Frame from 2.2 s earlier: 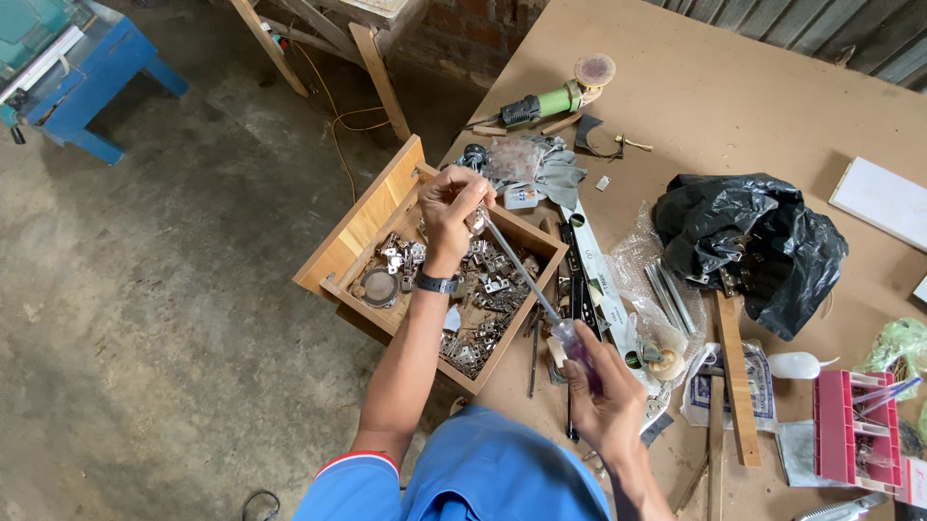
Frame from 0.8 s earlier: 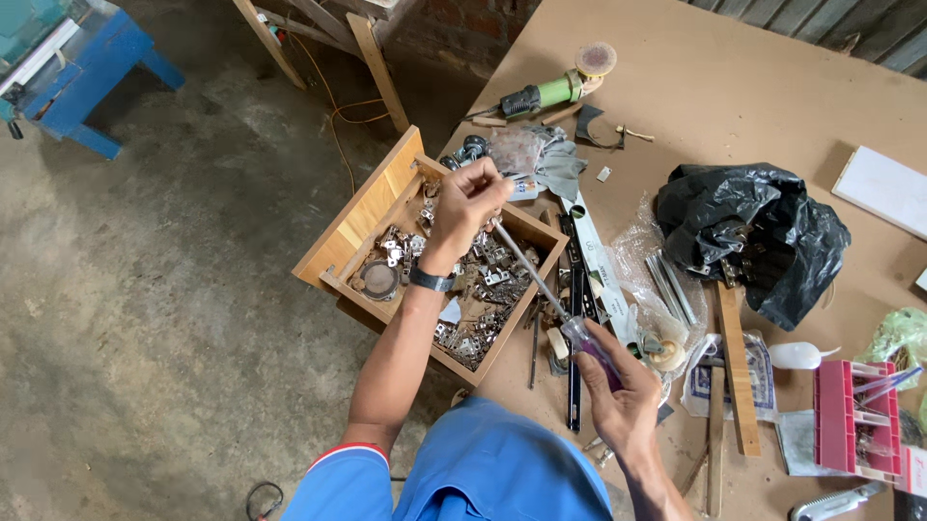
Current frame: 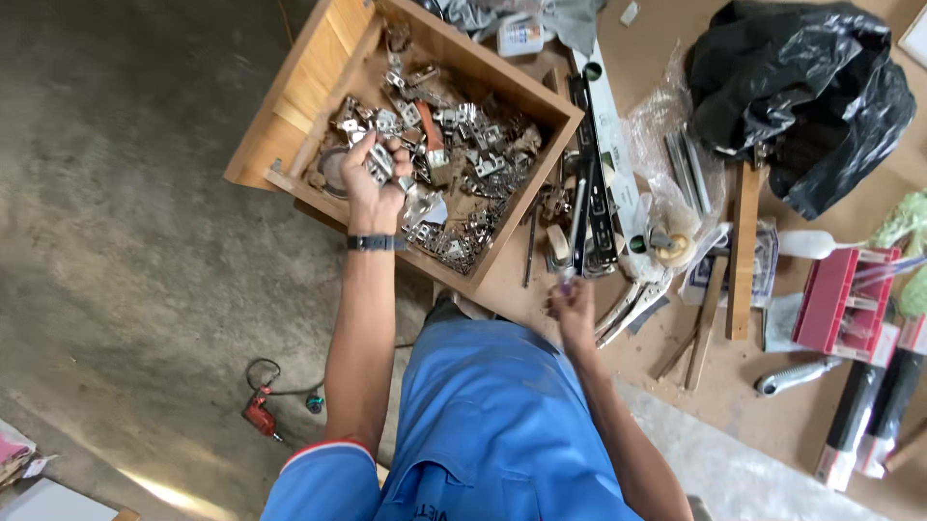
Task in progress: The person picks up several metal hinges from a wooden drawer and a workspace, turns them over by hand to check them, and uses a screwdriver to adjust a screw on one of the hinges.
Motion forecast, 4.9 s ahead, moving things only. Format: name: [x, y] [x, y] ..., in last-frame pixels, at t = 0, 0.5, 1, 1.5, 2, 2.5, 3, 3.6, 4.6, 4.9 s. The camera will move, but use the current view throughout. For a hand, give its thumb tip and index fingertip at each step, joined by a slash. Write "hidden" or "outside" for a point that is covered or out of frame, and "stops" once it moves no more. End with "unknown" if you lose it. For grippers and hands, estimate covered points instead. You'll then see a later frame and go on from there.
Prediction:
purple-handled screwdriver: [571, 260] [506, 276] stops
metal cabinet hinge: [384, 166] [400, 201] [408, 209] [418, 206] [380, 207] [353, 221] [349, 222] [390, 195] [339, 233] [348, 236]
left hand: [373, 129]/[380, 138] [367, 148]/[385, 169] [368, 145]/[395, 170] [371, 147]/[403, 170] [344, 170]/[381, 193] [298, 186]/[346, 202] [292, 187]/[344, 202] [334, 155]/[383, 177] [291, 196]/[314, 207] [301, 199]/[325, 213]
right hand: [557, 290]/[570, 278] [530, 253]/[538, 234] [520, 165]/[525, 162] [514, 160]/[517, 162] [521, 162]/[527, 161] [527, 155]/[533, 152] [521, 129]/[518, 127] [487, 165]/[490, 153] [541, 114]/[529, 115] [531, 163]/[539, 165]

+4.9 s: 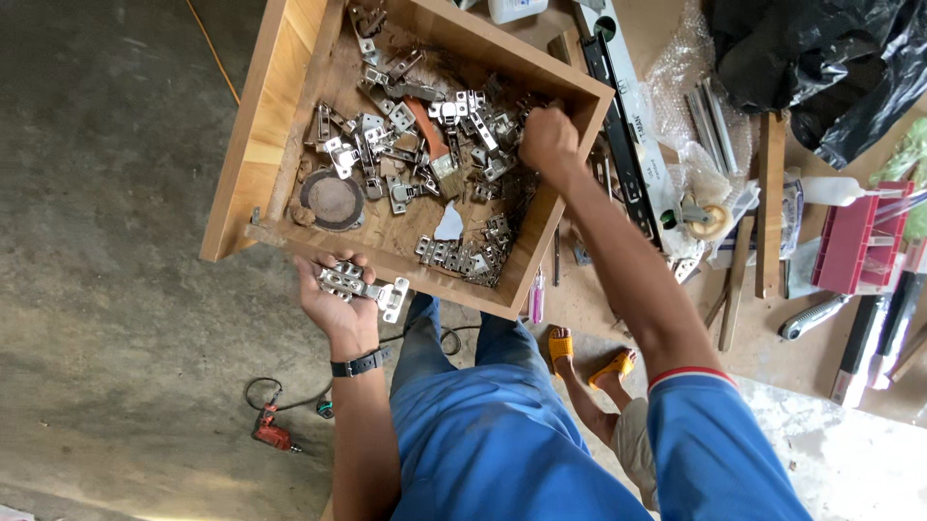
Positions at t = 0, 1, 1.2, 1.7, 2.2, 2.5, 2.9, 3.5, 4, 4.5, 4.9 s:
metal cabinet hinge: [362, 288] [377, 268] [388, 284] [373, 316] [374, 318] [375, 315] [379, 319] [387, 306] [430, 266] [381, 245] [407, 216]
left hand: [295, 258]/[329, 269] [301, 221]/[348, 237] [315, 224]/[368, 246] [305, 240]/[369, 269] [316, 252]/[383, 268] [316, 254]/[384, 271] [325, 272]/[388, 287] [318, 283]/[385, 290] [412, 226]/[419, 250] [330, 188]/[359, 204] [375, 162]/[398, 176]
right hand: [534, 146]/[543, 148] [442, 256]/[447, 249] [411, 285]/[414, 272] [392, 297]/[390, 290] [397, 290]/[390, 287] [394, 283]/[396, 282] [402, 284]/[401, 287] [405, 266]/[408, 273] [439, 232]/[428, 243] [448, 220]/[449, 229] [458, 217]/[459, 228]

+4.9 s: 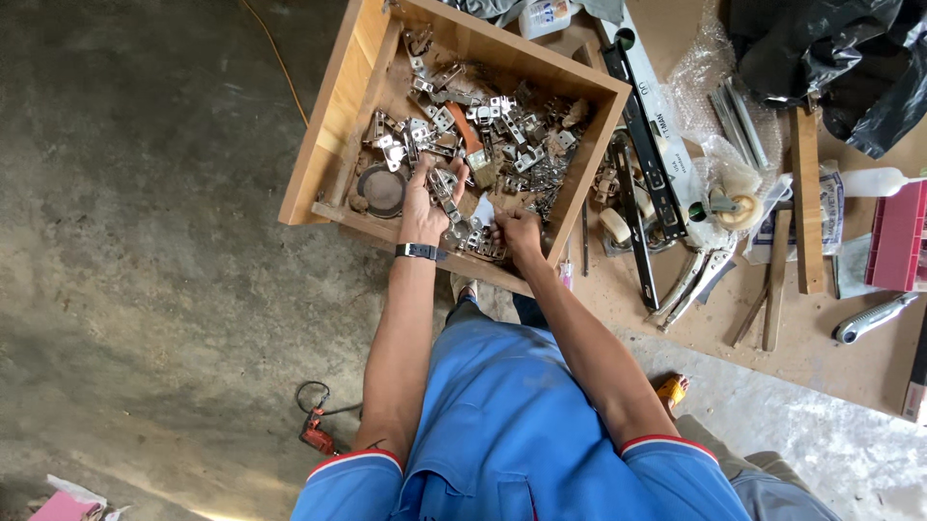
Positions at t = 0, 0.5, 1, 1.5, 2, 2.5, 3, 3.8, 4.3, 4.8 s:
metal cabinet hinge: [448, 198] [435, 202] [520, 229] [661, 180] [681, 75] [674, 62] [684, 50] stops
metal cabinet hinge: [390, 151] [390, 151] [390, 151] [390, 151] [390, 151] [390, 151] [392, 140] [396, 124] [451, 165] [483, 198]
left hand: [422, 152]/[441, 165] [410, 161]/[423, 163] [500, 187]/[508, 182] [556, 179]/[553, 162] [518, 201]/[510, 170] [503, 212]/[499, 174] [407, 145]/[416, 127] [372, 143]/[378, 111] [429, 187]/[442, 179] [459, 214]/[456, 190]
right hand: [495, 209]/[495, 219] [506, 200]/[506, 201] [536, 214]/[522, 203] [684, 189]/[674, 179] [695, 77]/[687, 75] [687, 74]/[695, 76] [704, 272]/[717, 264] [555, 298]/[591, 283] [540, 252]/[559, 219] [490, 220]/[499, 176]

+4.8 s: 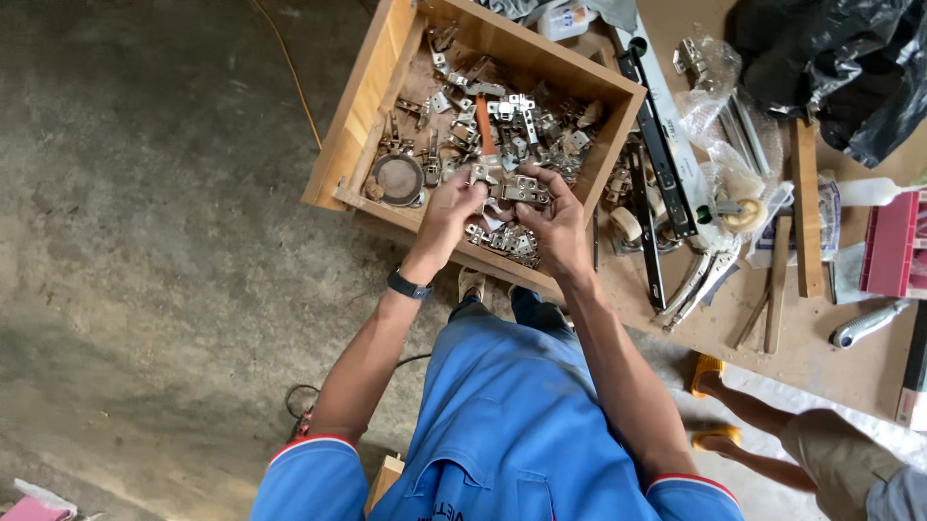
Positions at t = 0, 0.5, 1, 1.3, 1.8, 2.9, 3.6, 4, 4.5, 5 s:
purple-handled screwdriver: [574, 274] [574, 274] [574, 274] [574, 274] [591, 263] [611, 268] [600, 252] [596, 231] [582, 222] [622, 224]
metal cabinet hinge: [510, 185] [513, 191] [533, 204] [516, 212] [558, 206] [538, 211] [517, 201] [512, 180] [530, 184] [536, 189]
left hand: [486, 200]/[483, 177] [488, 190]/[497, 192] [523, 205]/[521, 209] [500, 212]/[506, 202] [528, 222]/[532, 181] [540, 248]/[543, 185] [514, 241]/[515, 164] [511, 214]/[512, 144] [511, 226]/[528, 139] [513, 233]/[565, 127]
right hand: [517, 206]/[527, 164] [524, 216]/[530, 171] [539, 223]/[544, 172] [607, 277]/[616, 253] [576, 295]/[573, 296] [664, 307]/[638, 285] [646, 291]/[620, 273] [635, 281]/[623, 241] [620, 276]/[608, 230] [688, 255]/[632, 258]

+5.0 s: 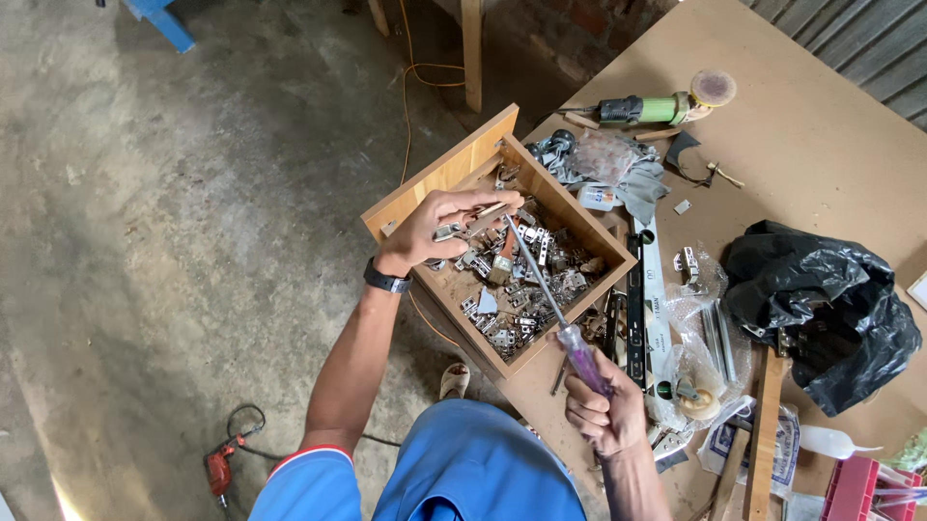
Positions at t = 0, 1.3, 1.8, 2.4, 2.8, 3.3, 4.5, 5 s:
purple-handled screwdriver: [563, 324] [549, 296] [534, 304] [531, 318] [543, 312] [543, 305] [533, 314] [539, 321]
metal cabinet hinge: [481, 220] [473, 196] [462, 187] [467, 199] [460, 197] [464, 193] [473, 206] [470, 212]
left hand: [462, 248]/[513, 197] [471, 224]/[505, 185] [450, 218]/[485, 175] [463, 229]/[496, 186] [452, 226]/[484, 187] [449, 219]/[483, 179] [471, 234]/[503, 195] [463, 243]/[499, 197]
right hand: [597, 358]/[556, 345] [555, 331]/[563, 297] [554, 334]/[551, 303] [555, 330]/[522, 319] [551, 341]/[557, 310] [545, 329]/[554, 300] [544, 335]/[533, 310] [558, 338]/[533, 309]

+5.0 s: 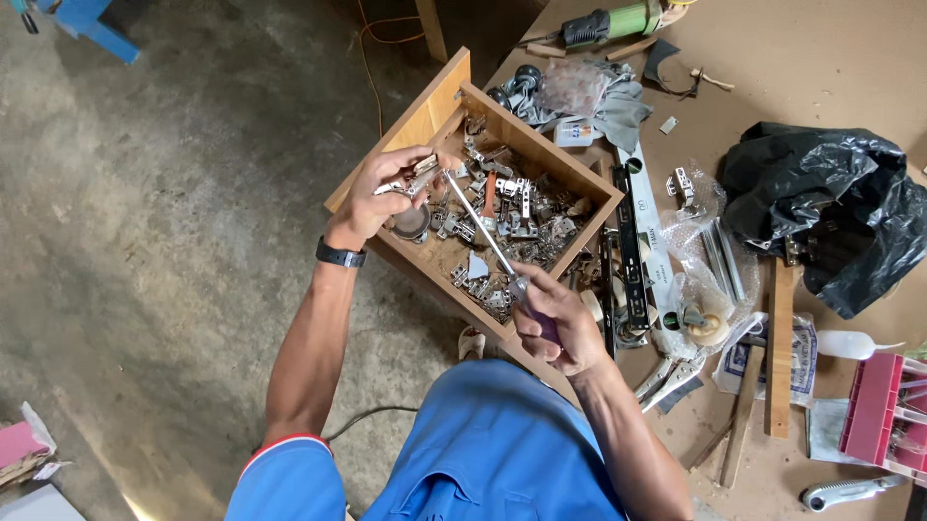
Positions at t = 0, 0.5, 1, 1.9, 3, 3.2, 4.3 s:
purple-handled screwdriver: [514, 278] [529, 295] [561, 359] stops
metal cabinet hinge: [416, 177] [460, 198] [488, 229] [800, 266] hidden hidden hidden
metal cabinet hinge: [519, 192] [519, 192] [519, 192] [519, 192] [554, 257] [562, 254] [568, 245]
left hand: [415, 212]/[445, 154] [457, 219]/[488, 182] [481, 226]/[486, 222] [498, 244]/[499, 223] [521, 200]/[521, 209] [531, 220]/[521, 202] [527, 202]/[527, 197]
right hand: [536, 292]/[508, 265] [560, 299]/[530, 289] [561, 367]/[578, 358] [813, 275]/[807, 259] [557, 265]/[554, 251] [562, 258]/[559, 248] [565, 261]/[561, 256]

